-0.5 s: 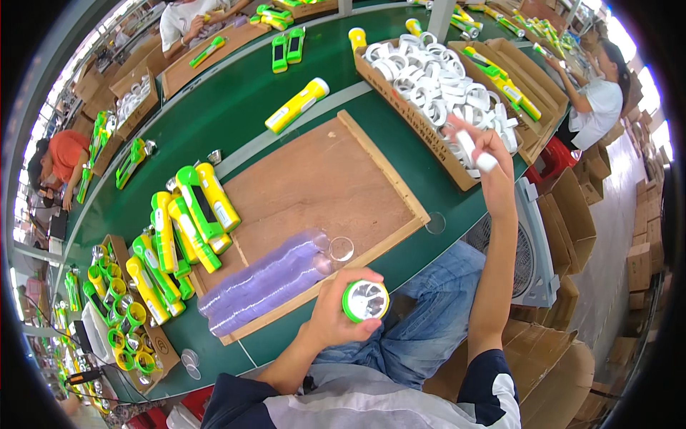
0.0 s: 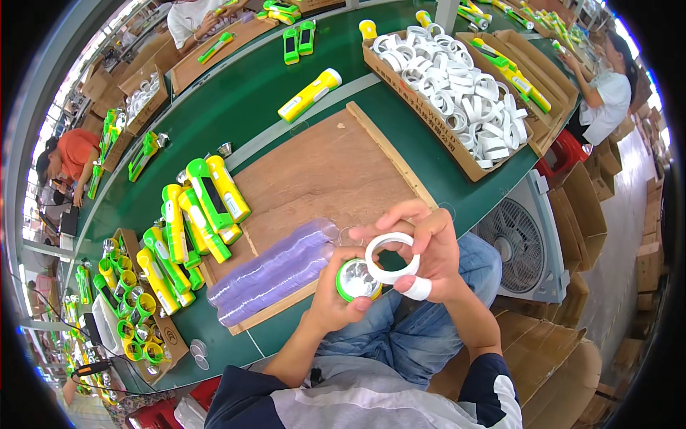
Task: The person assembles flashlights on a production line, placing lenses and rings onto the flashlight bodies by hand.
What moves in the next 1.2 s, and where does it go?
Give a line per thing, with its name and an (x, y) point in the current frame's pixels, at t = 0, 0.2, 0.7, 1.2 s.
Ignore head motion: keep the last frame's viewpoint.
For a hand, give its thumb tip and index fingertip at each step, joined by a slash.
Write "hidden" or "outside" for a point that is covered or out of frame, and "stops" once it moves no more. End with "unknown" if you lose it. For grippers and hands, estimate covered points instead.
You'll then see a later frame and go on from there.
yellow and green flashlight: (358, 281) (366, 281) (366, 275) (385, 295)
white plastic ring: (392, 257) (373, 275) (378, 263) (413, 263)
left hand: (371, 301)/(369, 254) (383, 295)/(375, 247) (372, 297)/(366, 239) (409, 310)/(410, 276)
right hand: (395, 288)/(420, 244) (373, 295)/(374, 276) (373, 283)/(355, 256) (449, 262)/(389, 260)

